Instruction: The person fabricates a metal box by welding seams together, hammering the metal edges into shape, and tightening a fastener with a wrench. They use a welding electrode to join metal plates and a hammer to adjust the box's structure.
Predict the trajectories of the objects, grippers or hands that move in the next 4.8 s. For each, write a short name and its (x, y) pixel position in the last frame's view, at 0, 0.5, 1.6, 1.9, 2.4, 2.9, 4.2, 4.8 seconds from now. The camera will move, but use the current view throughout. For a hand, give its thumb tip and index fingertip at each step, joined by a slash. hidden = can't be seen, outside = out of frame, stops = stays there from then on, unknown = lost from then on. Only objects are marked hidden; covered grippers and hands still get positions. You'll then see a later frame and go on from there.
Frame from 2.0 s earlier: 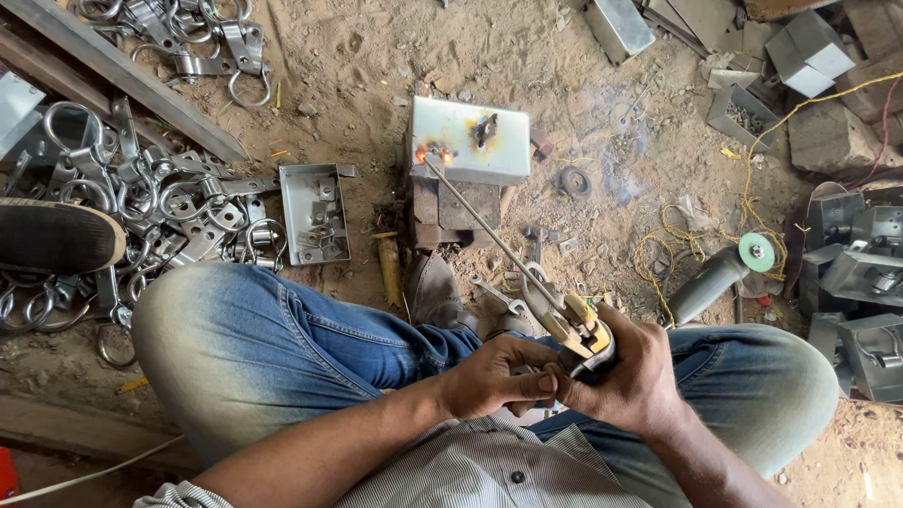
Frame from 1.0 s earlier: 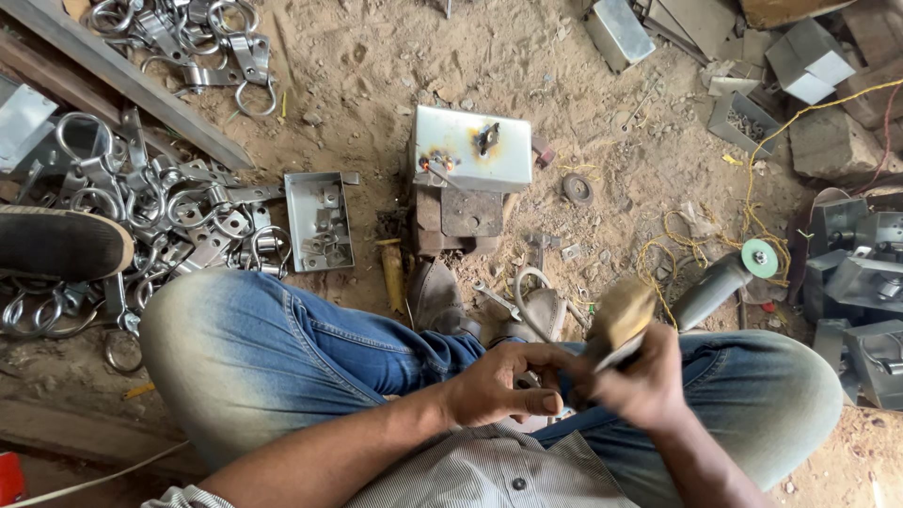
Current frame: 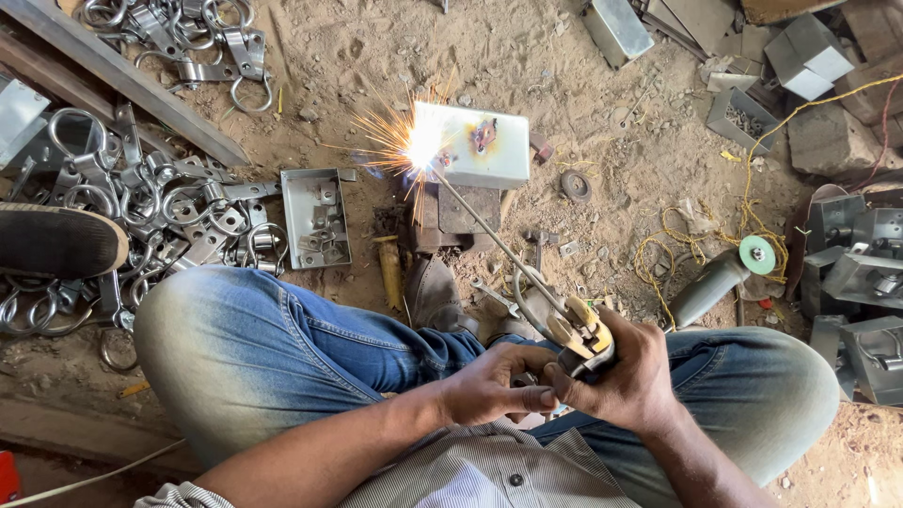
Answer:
yellow electrode holder with welding rod: (584, 339) (587, 341) (585, 340) (587, 343) (593, 344) (586, 337) (587, 335) (635, 319)
left hand: (554, 402)/(564, 400) (556, 403)/(565, 400) (547, 402)/(563, 393) (550, 401)/(565, 392) (556, 403)/(563, 399) (548, 395)/(561, 399) (548, 394)/(563, 387) (554, 376)/(563, 360)
right hand: (553, 370)/(580, 337) (555, 373)/(579, 319) (551, 374)/(572, 334) (555, 373)/(569, 326) (554, 373)/(581, 318) (554, 368)/(572, 308) (553, 366)/(572, 326) (588, 348)/(615, 310)

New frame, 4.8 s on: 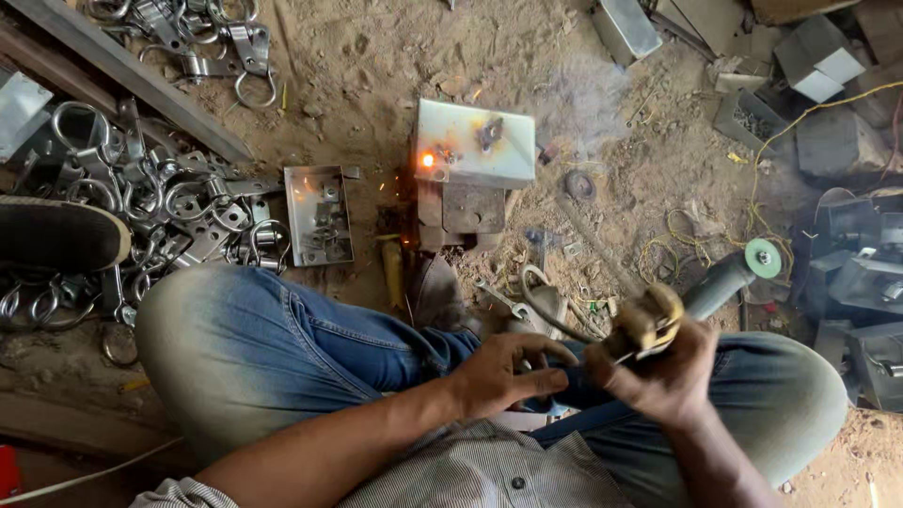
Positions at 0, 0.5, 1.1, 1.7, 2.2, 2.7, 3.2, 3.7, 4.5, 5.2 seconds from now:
yellow electrode holder with welding rod: (645, 327) (727, 291) (730, 307) (856, 223) (726, 227) (711, 221) (716, 222) (705, 225) (700, 228) (661, 281)
small metal tab with a hole: hidden hidden (504, 289) (546, 46) (517, 70) (500, 81) (514, 79) (493, 81) (489, 97) (486, 105)
left hand: (560, 382)/(569, 366) (507, 337)/(523, 322) (524, 307)/(519, 258) (569, 23)/(566, 25) (520, 58)/(520, 56) (492, 76)/(501, 74) (525, 75)/(517, 69) (486, 79)/(501, 59) (487, 94)/(499, 67) (486, 95)/(500, 76)
right hand: (596, 354)/(624, 318) (666, 310)/(693, 301) (670, 324)/(691, 313) (780, 237)/(782, 243) (672, 238)/(689, 236) (659, 236)/(675, 237) (659, 234)/(673, 237) (654, 239)/(669, 237) (648, 249)/(664, 242) (612, 300)/(627, 291)

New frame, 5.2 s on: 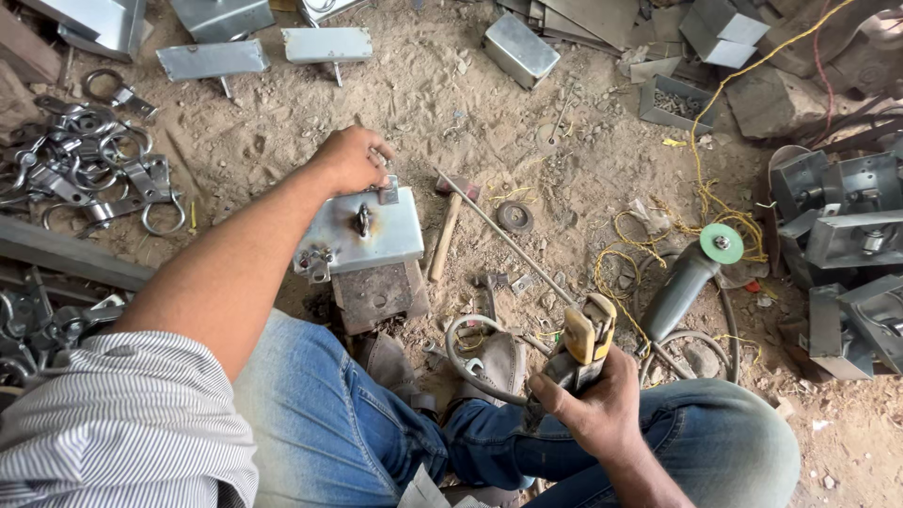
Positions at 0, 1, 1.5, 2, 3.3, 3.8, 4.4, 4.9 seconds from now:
yellow electrode holder with welding rod: (584, 346) (561, 352) (559, 358) (556, 359) (550, 363) (553, 362) (622, 340) (668, 330)
left hand: (382, 182)/(392, 158) (387, 174)/(392, 156) (386, 167)/(392, 158) (387, 132)/(392, 156) (382, 129)/(387, 155) (385, 126)/(372, 160) (361, 123)/(361, 134) (371, 76)/(371, 61)
right hand: (539, 380)/(555, 363) (520, 389)/(536, 359) (516, 393)/(534, 365) (515, 394)/(534, 362) (509, 399)/(527, 351) (516, 397)/(528, 351) (563, 366)/(582, 354) (606, 357)/(624, 351)

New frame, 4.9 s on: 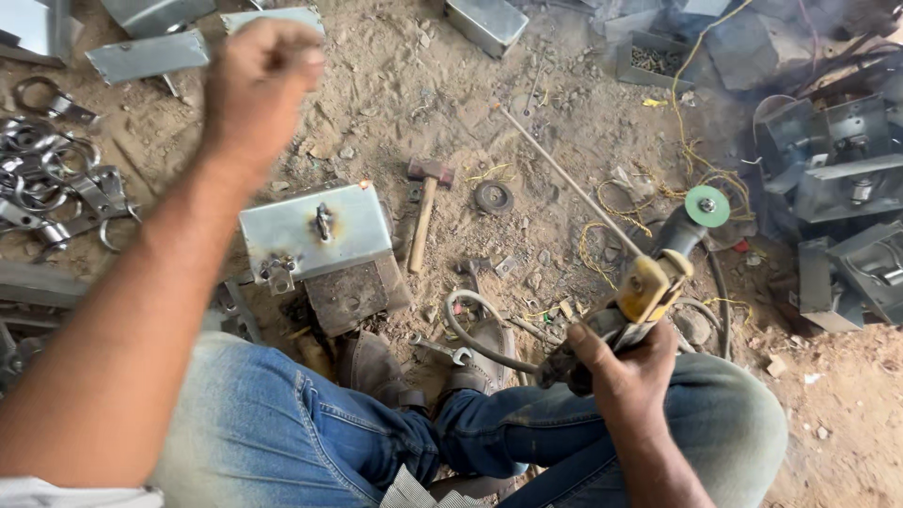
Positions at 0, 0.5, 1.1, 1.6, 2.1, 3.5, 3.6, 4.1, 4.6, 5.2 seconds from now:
yellow electrode holder with welding rod: (639, 303) (699, 277) (692, 279) (681, 286) (680, 288) (703, 294) (695, 294) (639, 285) (654, 299) (602, 316)
small metal tab with a hole: hidden hidden hidden hidden (412, 186) (492, 177) (445, 173) (357, 170) (361, 175) (368, 169)
left hand: (319, 58)/(319, 43) (457, 205)/(445, 197) (434, 197)/(410, 192) (415, 194)/(405, 194) (412, 193)/(406, 189) (488, 169)/(489, 167) (443, 154)/(443, 146) (349, 159)/(349, 150) (355, 163)/(358, 150) (360, 161)/(362, 152)
right hand: (579, 334)/(598, 327) (635, 290)/(654, 285) (635, 293)/(647, 283) (621, 306)/(633, 297) (619, 303)/(629, 302) (637, 304)/(649, 309) (629, 306)/(643, 310) (575, 308)/(593, 308) (591, 325)/(606, 318) (539, 348)/(563, 337)

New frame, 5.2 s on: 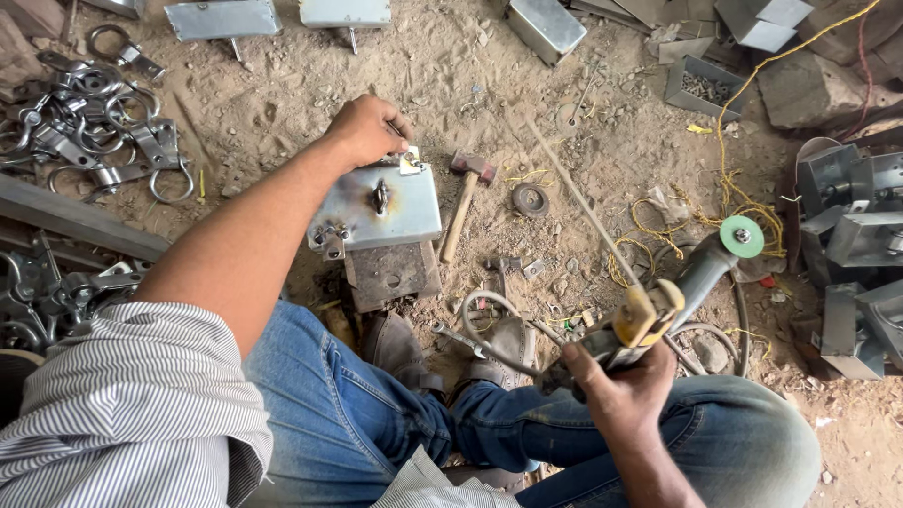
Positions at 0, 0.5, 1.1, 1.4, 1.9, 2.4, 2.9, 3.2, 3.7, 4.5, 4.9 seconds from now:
yellow electrode holder with welding rod: (638, 327) (594, 346) (568, 354) (561, 355) (563, 356) (570, 357) (560, 355) (562, 354) (575, 353) (558, 352) (559, 353)
left hand: (403, 152)/(406, 143) (403, 146)/(409, 139) (397, 142)/(408, 136) (396, 140)/(406, 133) (396, 119)/(403, 131) (403, 121)/(401, 125) (398, 117)/(402, 128) (400, 116)/(404, 128) (399, 110)/(403, 130) (400, 110)/(402, 123) (397, 109)/(399, 116)
right hand: (571, 352)/(595, 344) (543, 369)/(561, 359) (523, 386)/(546, 361) (520, 390)/(541, 358) (519, 387)/(543, 359) (523, 386)/(547, 361) (517, 387)/(539, 359) (518, 386)/(540, 358) (525, 379)/(546, 365) (514, 385)/(536, 362) (523, 385)/(544, 336)

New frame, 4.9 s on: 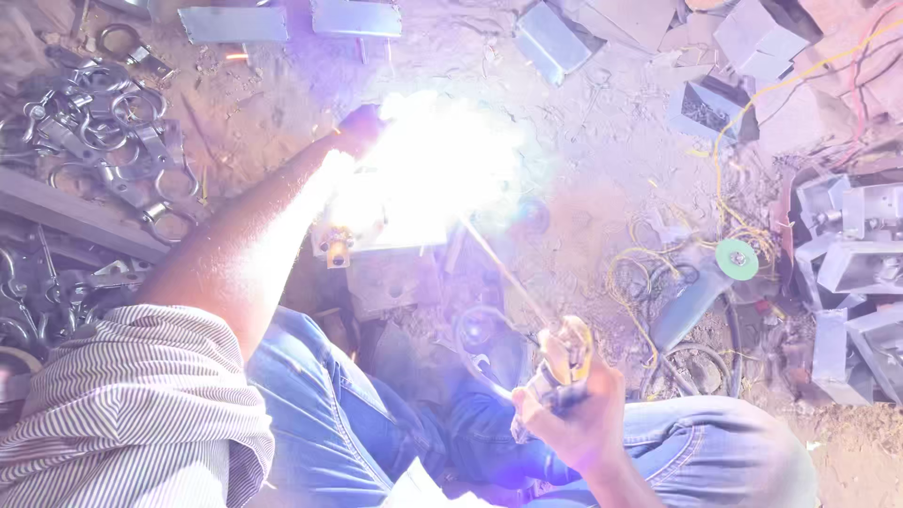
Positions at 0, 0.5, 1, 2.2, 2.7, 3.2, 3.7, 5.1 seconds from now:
yellow electrode holder with welding rod: (564, 364) (605, 357) (600, 352) (539, 338) (512, 359) stops
small metal tab with a hole: (416, 169) (417, 168) (418, 168) (407, 193) stops
left hand: (410, 112)/(411, 119) (405, 154)/(413, 153) (408, 155)/(419, 157) (529, 432)/(548, 377) (529, 434)/(533, 421) (526, 438)/(522, 440) (532, 438)/(529, 438) (527, 436)/(529, 432)
right hand: (527, 395)/(549, 346) (551, 381)/(573, 357) (545, 374)/(567, 344) (495, 376)/(531, 341) (475, 389)/(512, 353) (475, 391)/(512, 360) stops

